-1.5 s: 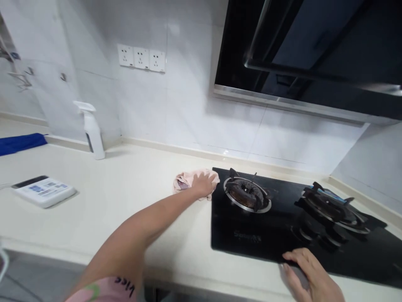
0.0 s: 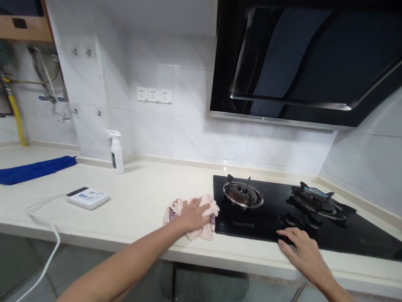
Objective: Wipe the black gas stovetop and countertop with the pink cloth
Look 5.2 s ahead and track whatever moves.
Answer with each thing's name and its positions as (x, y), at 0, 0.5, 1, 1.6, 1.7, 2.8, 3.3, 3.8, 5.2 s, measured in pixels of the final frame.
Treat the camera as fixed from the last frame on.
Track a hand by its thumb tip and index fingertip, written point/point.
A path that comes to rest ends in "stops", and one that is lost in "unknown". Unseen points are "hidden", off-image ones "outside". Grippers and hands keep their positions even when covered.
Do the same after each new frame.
pink cloth: (193, 216) (199, 189) (211, 179) (204, 204) (208, 212) (251, 234) (290, 186) (266, 190) (277, 192)
left hand: (209, 217)/(208, 207) (202, 181)/(205, 176) (226, 177)/(223, 175) (221, 204)/(223, 198) (226, 213)/(228, 206) (192, 210)/(192, 207) (187, 206)/(187, 201) stops
right hand: (279, 242)/(276, 234) (279, 240)/(276, 234) (286, 237)/(281, 236) (284, 236)/(281, 235) (284, 236)/(281, 235) (243, 227)/(241, 219) (289, 177)/(289, 177) (255, 173)/(261, 182) (271, 190)/(276, 194)

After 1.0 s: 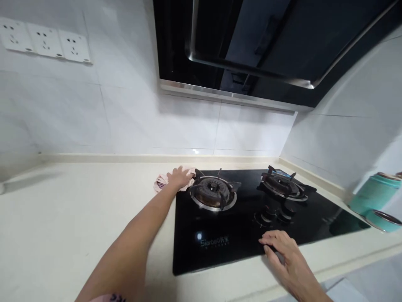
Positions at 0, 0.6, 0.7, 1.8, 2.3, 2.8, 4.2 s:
pink cloth: (173, 180) (159, 225) (165, 240) (226, 257) (263, 180) (237, 182) (248, 183)
left hand: (192, 175)/(189, 172) (184, 221)/(187, 209) (190, 236)/(194, 220) (136, 248)/(140, 237) (129, 240)/(133, 227) (129, 244)/(132, 229) (132, 241)/(132, 227)
right hand: (264, 248)/(259, 244) (263, 248)/(259, 244) (263, 248)/(259, 244) (215, 251)/(212, 237) (263, 169)/(262, 168) (225, 165)/(231, 173) (242, 182)/(247, 185)

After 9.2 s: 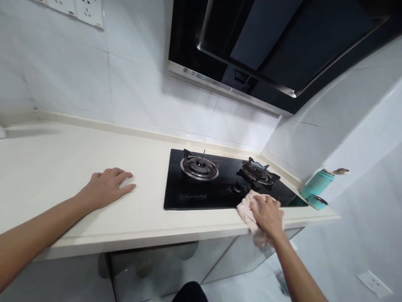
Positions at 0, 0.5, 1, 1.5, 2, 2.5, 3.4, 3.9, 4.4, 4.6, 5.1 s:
pink cloth: (258, 215) (181, 226) (203, 216) (204, 224) (148, 222) (228, 220) outside (85, 245) (214, 273) (201, 216) (185, 222)
left hand: (133, 185)/(132, 178) (165, 204)/(167, 188) (238, 244)/(228, 213) (220, 227)/(216, 208) (147, 217)/(153, 200) (247, 227)/(244, 211) outside (102, 255)/(94, 237) (207, 291)/(211, 270) (187, 231)/(197, 210) (171, 216)/(174, 187)
right hand: (253, 202)/(254, 198) (191, 194)/(187, 186) (242, 191)/(234, 189) (238, 193)/(230, 193) (246, 191)/(236, 190) unknown

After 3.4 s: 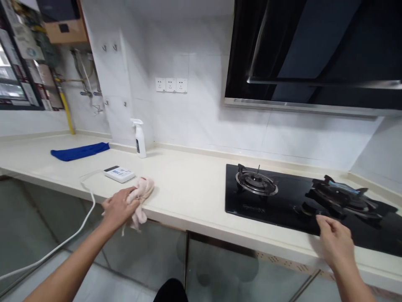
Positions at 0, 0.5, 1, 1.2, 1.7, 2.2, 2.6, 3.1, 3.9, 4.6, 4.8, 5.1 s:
pink cloth: (136, 199) (181, 216) (277, 282) (260, 216) (245, 220) (248, 221) (356, 249) outside (369, 255) (296, 234) (288, 226) (251, 217)
left hand: (137, 199)/(136, 191) (189, 226)/(185, 213) (270, 297)/(275, 277) (248, 226)/(256, 210) (233, 210)/(234, 189) (204, 202)/(204, 198) (205, 204)/(205, 199) (207, 204)/(205, 199) (206, 204)/(205, 200) (207, 206)/(207, 202) (207, 205)/(208, 201) (207, 200)/(207, 195)
right hand: (319, 218)/(317, 219) (313, 217)/(311, 218) (312, 215)/(306, 216) (311, 213)/(304, 216) (282, 213)/(282, 203) (239, 220)/(243, 217) (339, 236)/(342, 239) outside (367, 234)/(376, 227) (284, 206)/(282, 204) (274, 200)/(276, 199) (240, 199)/(241, 196)

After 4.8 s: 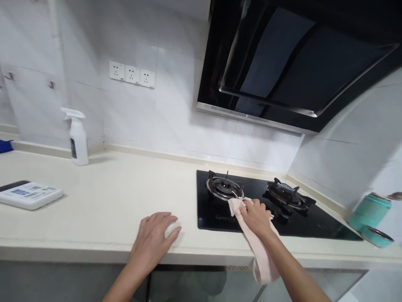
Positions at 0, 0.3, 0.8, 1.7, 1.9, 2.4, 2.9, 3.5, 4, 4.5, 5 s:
pink cloth: (255, 233) (224, 231) (168, 240) (268, 259) (244, 250) (210, 248) (234, 259) outside (353, 256) (320, 248) (207, 247)
left hand: (177, 227)/(177, 221) (177, 222)/(177, 214) (158, 212)/(159, 203) (178, 222)/(176, 222) stops
right hand: (243, 208)/(244, 207) (213, 212)/(213, 208) (149, 230)/(148, 217) (268, 240)/(268, 245) (246, 216)/(244, 219) (195, 255)/(202, 235) (234, 269)/(234, 255) (372, 289)/outside (366, 243)/(359, 244) (305, 230)/(319, 236) (190, 254)/(200, 232)

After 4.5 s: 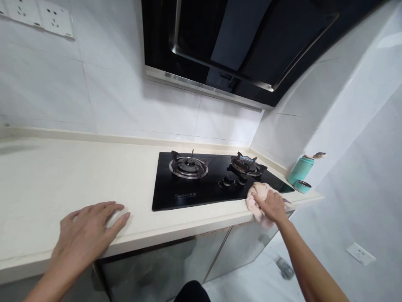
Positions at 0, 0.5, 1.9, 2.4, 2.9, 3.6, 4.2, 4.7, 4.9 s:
pink cloth: (264, 204) (159, 231) (131, 243) (154, 237) outside (129, 242) (82, 253) (29, 246) (32, 248)
left hand: (124, 213)/(123, 209) (121, 215)/(122, 212) (120, 241)/(125, 220) (170, 248)/(163, 228) outside (125, 259)/(120, 242) (68, 267)/(64, 245) outside/(12, 223) (5, 261)/(14, 241)
right hand: (254, 193)/(264, 195) (137, 243)/(151, 218) (172, 204)/(170, 197) (192, 213)/(192, 199) (193, 215)/(193, 200) (190, 213)/(191, 199) (192, 213)/(192, 199) (192, 213)/(191, 200) (191, 216)/(190, 202)

